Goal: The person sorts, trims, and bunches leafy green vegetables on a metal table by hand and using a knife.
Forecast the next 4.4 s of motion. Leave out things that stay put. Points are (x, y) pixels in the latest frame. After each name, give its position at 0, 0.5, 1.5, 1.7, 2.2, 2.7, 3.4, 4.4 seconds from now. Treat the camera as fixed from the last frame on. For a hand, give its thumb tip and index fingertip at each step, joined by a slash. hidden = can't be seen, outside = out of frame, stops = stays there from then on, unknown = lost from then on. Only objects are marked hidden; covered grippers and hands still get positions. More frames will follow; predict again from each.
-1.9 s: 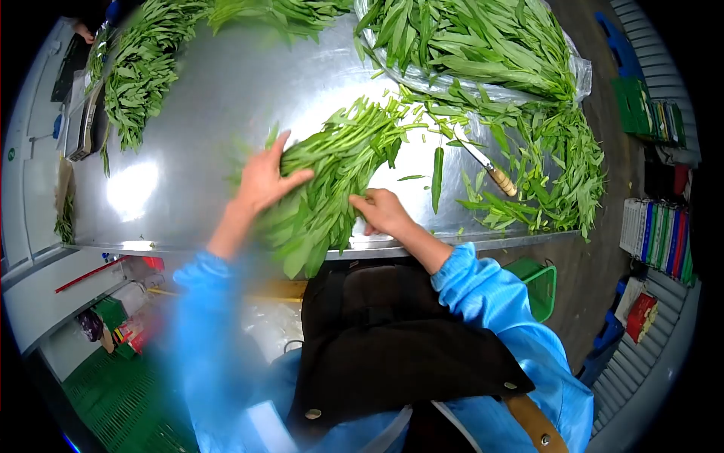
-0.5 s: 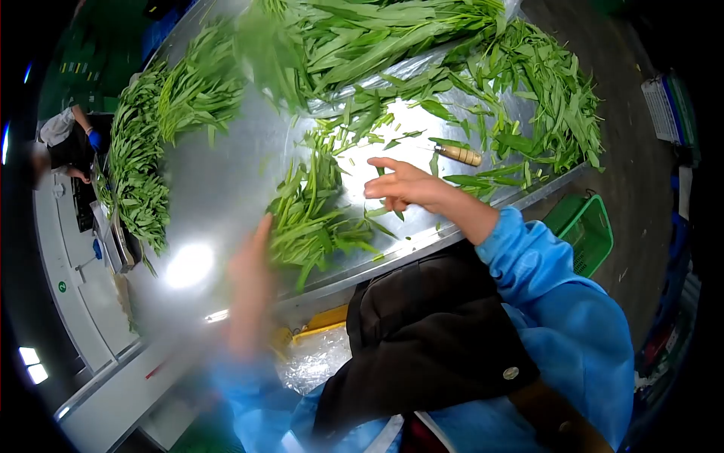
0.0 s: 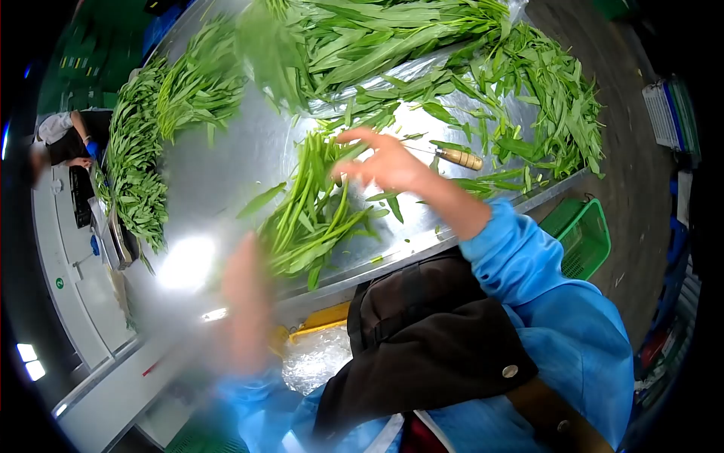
bunch of leafy green stalks: (301, 221) (309, 222) (303, 247) (318, 248) (290, 241) (292, 233) (285, 231) (302, 236)
left hand: (258, 261)/(249, 235) (264, 260)/(269, 232) (259, 269)/(270, 245) (270, 273)/(284, 244) (271, 268)/(252, 231) (263, 258)/(249, 231) (265, 259)/(244, 232) (281, 266)/(263, 235)
right hand: (346, 154)/(349, 137) (346, 145)/(341, 134) (343, 229)/(339, 212) (351, 225)/(341, 214) (376, 127)/(367, 101) (355, 148)/(336, 144) (349, 120)/(352, 120) (331, 183)/(322, 140)

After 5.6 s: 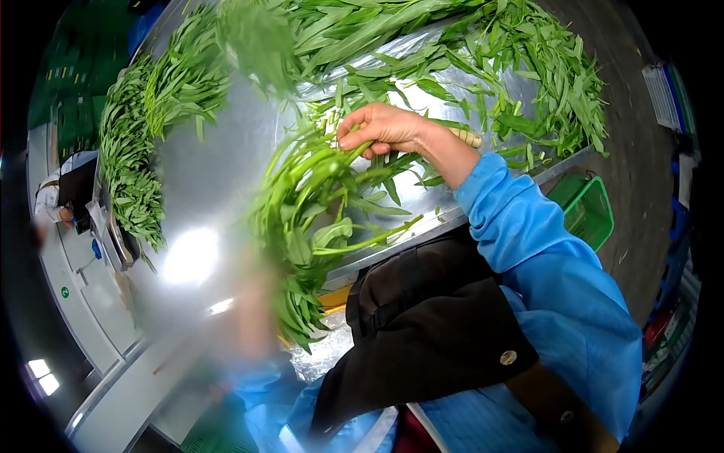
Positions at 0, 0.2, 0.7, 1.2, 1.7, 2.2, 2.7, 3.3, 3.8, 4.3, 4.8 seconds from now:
bunch of leafy green stalks: (295, 232) (296, 232) (279, 228) (280, 235) (283, 234) (268, 240) (266, 236) (270, 231) (275, 234) (284, 235) (277, 234)
left hand: (270, 265)/(262, 242) (271, 279)/(270, 259) (261, 268)/(250, 243) (256, 283)/(259, 266) (263, 285)/(274, 274) (259, 288)/(262, 281) (261, 269)/(250, 251) (269, 262)/(251, 235) (279, 260)/(255, 229) (284, 269)/(260, 233) (260, 265)/(247, 244)
right hand: (340, 147)/(335, 141) (348, 116)/(343, 111) (329, 147)/(329, 149) (338, 101)/(339, 101) (348, 122)/(335, 123) (389, 102)/(372, 97) (372, 109)/(372, 84) (339, 119)/(321, 78) (299, 175)/(296, 162) (303, 159)/(302, 148) (352, 98)/(348, 57)

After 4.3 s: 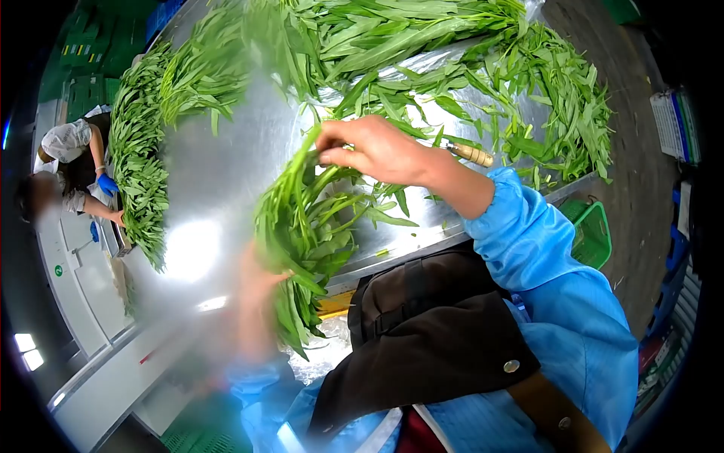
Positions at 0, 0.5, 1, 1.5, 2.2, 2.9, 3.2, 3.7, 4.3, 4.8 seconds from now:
bunch of leafy green stalks: (299, 236) (289, 234) (273, 250) (269, 267) (220, 261) (257, 218) (228, 231) (246, 227) (223, 216) (259, 207)
pile of leaf and stem trimmings: (554, 104) (554, 104) (554, 104) (554, 104) (554, 104) (530, 115) (507, 107) (493, 114) stops
left hand: (293, 270)/(270, 232) (268, 264)/(256, 241) (250, 293)/(255, 276) (257, 292)/(259, 283) (201, 301)/(205, 284) (244, 248)/(225, 209) (212, 257)/(184, 236) (297, 230)/(293, 223) (279, 241)/(279, 226) (304, 232)/(309, 211)
right hand: (327, 163)/(325, 152) (379, 108)/(377, 69) (369, 112)/(365, 106) (313, 212)/(311, 204) (306, 232)/(290, 228) (370, 151)/(368, 140) (334, 157)/(322, 144) (243, 176)/(251, 165) (273, 225)/(278, 225) (298, 220)/(303, 206)

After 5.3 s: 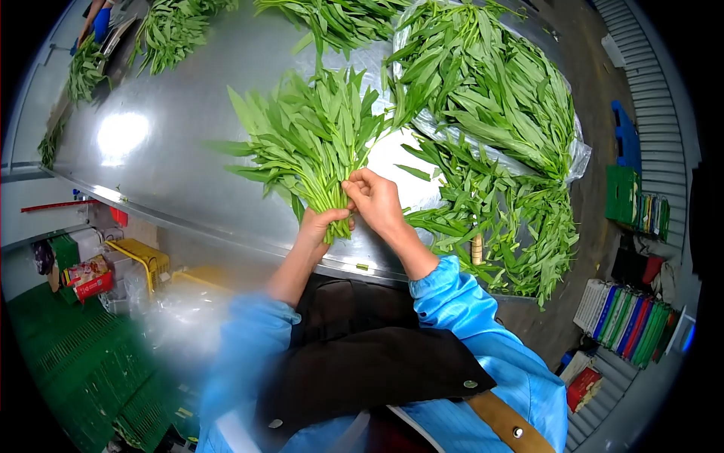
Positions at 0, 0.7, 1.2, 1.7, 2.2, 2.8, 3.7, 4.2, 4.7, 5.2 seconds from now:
right hand: (344, 187)/(350, 185) (374, 179)/(375, 192) (361, 175)/(363, 163) (384, 169)/(388, 164) (362, 194)/(369, 193) (386, 186)/(379, 178) (340, 192)/(337, 172) (340, 198)/(341, 185) (343, 198)/(344, 191) (347, 189)/(348, 179)

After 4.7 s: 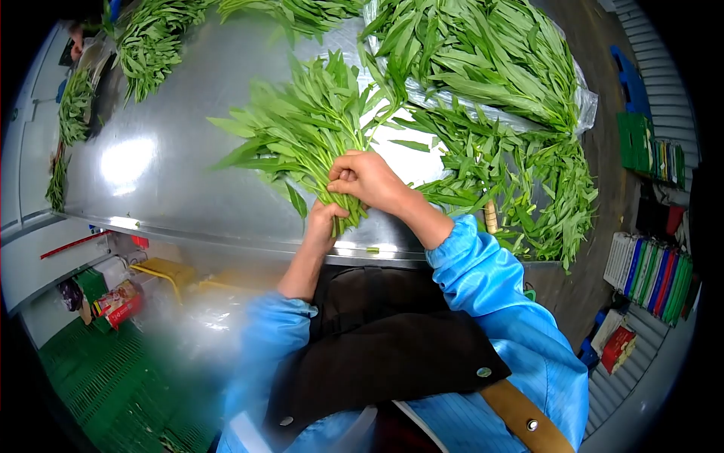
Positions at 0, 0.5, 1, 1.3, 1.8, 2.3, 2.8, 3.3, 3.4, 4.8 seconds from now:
bunch of leafy green stalks: (305, 136) (305, 139) (306, 134) (304, 135) (305, 137) (308, 138) (309, 137) (311, 133) (312, 136) (269, 160)
left hand: (344, 211)/(349, 184) (337, 199)/(346, 181) (339, 194)/(345, 185) (340, 196)/(345, 186) (323, 173)/(346, 170) (334, 172)/(356, 177) (339, 173)/(355, 173) (344, 179)/(360, 178) (355, 187)/(359, 179) (211, 211)/(206, 197)
right hand: (334, 186)/(334, 178) (336, 176)/(336, 165) (320, 167)/(324, 159) (316, 162)/(321, 158) (340, 191)/(341, 185) (382, 229)/(377, 228) (348, 189)/(356, 181) (380, 168)/(380, 164) (372, 175)/(372, 170) (380, 172)/(374, 146)

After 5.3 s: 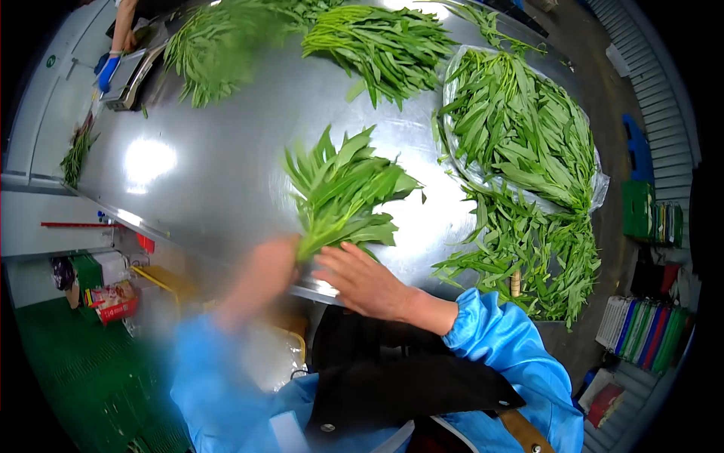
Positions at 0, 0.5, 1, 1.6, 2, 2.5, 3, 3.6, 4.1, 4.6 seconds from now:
bunch of leafy green stalks: (342, 198) (373, 213) (398, 134) (366, 82) (358, 77) (358, 77) hidden hidden hidden hidden
knife with wooden handle: (516, 272) (516, 272) (516, 272) (516, 272) (517, 276) (518, 280) (495, 267) (581, 274) (583, 271) (580, 243)
pile of leaf and stem trimmings: (534, 251) (534, 251) (534, 251) (534, 251) (534, 251) (534, 251) (558, 264) (573, 271) (577, 260) (584, 259)
left hand: (290, 266)/(292, 246) (318, 278)/(329, 259) (310, 108)/(320, 84) (309, 50)/(317, 35) (294, 92)/(284, 63) (436, 228)/(430, 197) (513, 219)/(519, 207) (577, 209)/(602, 189) (582, 211)/(601, 182) (582, 204)/(602, 182)
right hand: (343, 294)/(317, 271) (334, 245)/(309, 220) (333, 105)/(315, 54) (374, 199)/(372, 171) (505, 246)/(511, 236) (513, 293)/(515, 286) (499, 275)/(487, 276) (579, 278)/(571, 274) (580, 275)/(574, 271) (579, 253)/(572, 247)

